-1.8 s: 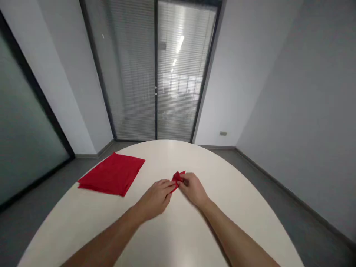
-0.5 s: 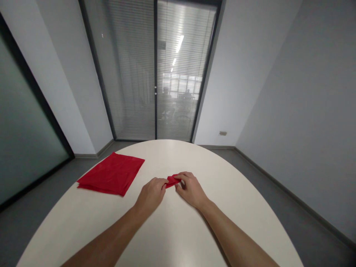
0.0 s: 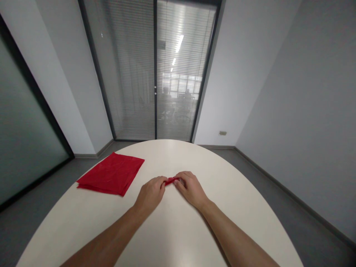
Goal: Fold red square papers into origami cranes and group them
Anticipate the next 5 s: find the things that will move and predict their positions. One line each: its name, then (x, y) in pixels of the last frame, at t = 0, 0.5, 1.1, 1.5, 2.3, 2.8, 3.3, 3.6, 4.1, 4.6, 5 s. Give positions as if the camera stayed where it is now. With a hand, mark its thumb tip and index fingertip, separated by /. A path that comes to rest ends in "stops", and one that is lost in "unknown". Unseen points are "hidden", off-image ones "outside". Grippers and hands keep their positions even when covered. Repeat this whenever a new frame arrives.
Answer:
left hand: (163, 184)/(169, 182) (162, 182)/(167, 181) (164, 181)/(166, 181) (163, 178)/(164, 173) (170, 182)/(171, 176) (170, 184)/(171, 176) (166, 180)/(169, 171) (169, 180)/(172, 176) (170, 182)/(172, 182) (169, 183)/(172, 174) (172, 182)/(172, 178)
right hand: (176, 181)/(174, 180) (178, 180)/(179, 175) (174, 185)/(173, 179) (175, 188)/(169, 174) (173, 184)/(173, 178) (176, 177)/(175, 178) (177, 178)/(174, 176) (176, 178)/(173, 176) (174, 182)/(176, 178) (179, 176)/(178, 178) (174, 181)/(176, 182)

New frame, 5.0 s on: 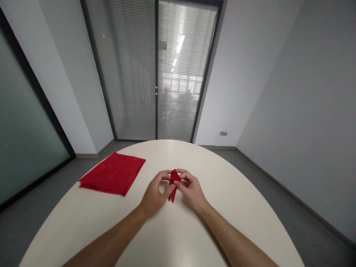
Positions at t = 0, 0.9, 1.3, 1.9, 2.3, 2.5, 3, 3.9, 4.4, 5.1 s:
folded red origami paper: (175, 180) (173, 181) (173, 184) (173, 187) (174, 187) (172, 185) (172, 186) (175, 186) (172, 178) (177, 178)
left hand: (173, 183)/(173, 179) (169, 184)/(171, 184) (167, 183)/(169, 182) (169, 177)/(165, 177) (169, 178)/(165, 177) (168, 176)/(165, 177) (168, 176)/(166, 177) (171, 181)/(168, 178) (170, 179)/(167, 176) (175, 183)/(171, 184)
right hand: (175, 181)/(177, 182) (173, 185)/(179, 182) (174, 184)/(177, 183) (177, 179)/(177, 174) (178, 180)/(178, 178) (177, 190)/(175, 177) (176, 192)/(174, 177) (175, 181)/(177, 175) (176, 180)/(179, 173) (176, 181)/(181, 164)

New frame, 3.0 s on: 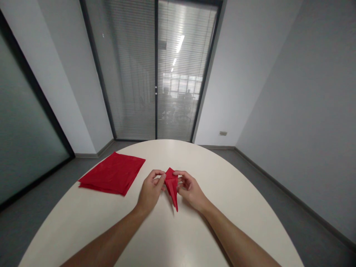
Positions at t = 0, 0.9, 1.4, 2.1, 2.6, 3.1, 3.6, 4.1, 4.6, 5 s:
folded red origami paper: (171, 185) (174, 184) (171, 176) (176, 176) (179, 179) (175, 178) (173, 182) (173, 184) (174, 182) (176, 178)
left hand: (167, 174)/(165, 176) (170, 180)/(167, 177) (169, 177)/(167, 174) (174, 181)/(170, 182) (173, 182)/(170, 172) (172, 181)/(172, 174) (170, 179)/(171, 177) (171, 180)/(172, 174) (173, 187)/(168, 183) (170, 182)/(168, 182)
right hand: (174, 190)/(173, 175) (174, 179)/(176, 174) (175, 178)/(178, 172) (175, 179)/(180, 163) (174, 181)/(181, 163) (178, 175)/(184, 160) (174, 181)/(174, 174) (173, 182)/(171, 177) (176, 178)/(173, 173) (179, 173)/(178, 168)

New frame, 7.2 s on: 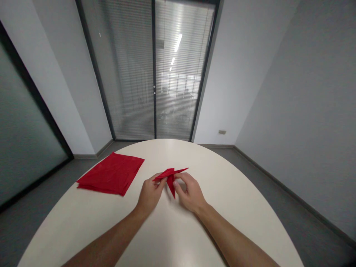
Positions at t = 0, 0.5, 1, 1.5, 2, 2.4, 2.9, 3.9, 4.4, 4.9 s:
left hand: (166, 177)/(169, 173) (169, 178)/(168, 171) (166, 174)/(158, 164) (164, 172)/(162, 171) (165, 174)/(162, 171) (168, 177)/(164, 171) (170, 179)/(165, 173) (166, 175)/(159, 168) (169, 179)/(162, 166) (168, 176)/(166, 169)
right hand: (174, 183)/(171, 177) (175, 183)/(167, 178) (174, 183)/(172, 178) (173, 184)/(171, 177) (173, 183)/(170, 179) (176, 182)/(173, 176) (176, 181)/(177, 183) (173, 184)/(171, 177) (174, 181)/(174, 183) (172, 187)/(170, 181)

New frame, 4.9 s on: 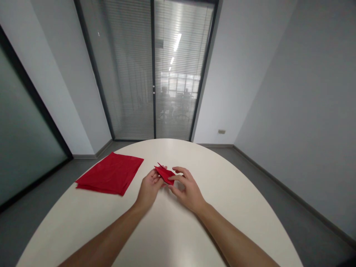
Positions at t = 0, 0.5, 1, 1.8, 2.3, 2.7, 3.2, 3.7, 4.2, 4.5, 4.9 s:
folded red origami paper: (166, 175) (166, 175) (168, 177) (170, 175) (170, 176) (170, 178) (170, 177) (170, 177) (172, 178) (170, 180) (171, 181)
left hand: (167, 175)/(165, 168) (168, 177)/(168, 170) (168, 177)/(167, 171) (168, 178)/(162, 174) (166, 178)/(167, 177) (169, 178)/(169, 177) (169, 180)/(166, 173) (168, 179)/(168, 171) (167, 178)/(170, 178) stops
right hand: (171, 185)/(169, 180) (172, 185)/(168, 176) (172, 181)/(172, 171) (173, 178)/(174, 177) (176, 177)/(173, 177) (175, 179)/(174, 177) (172, 180)/(174, 173) (172, 180)/(171, 176) (172, 179)/(171, 176) (172, 178)/(170, 179) (172, 178)/(171, 180)

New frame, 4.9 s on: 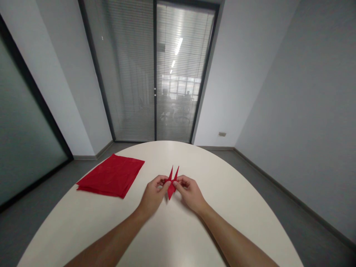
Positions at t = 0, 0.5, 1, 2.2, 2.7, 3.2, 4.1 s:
right hand: (173, 182)/(172, 184) (180, 177)/(178, 170) (179, 177)/(178, 177) (177, 178)/(175, 177) (175, 180)/(174, 179) (176, 182)/(174, 182) (174, 186)/(173, 177)

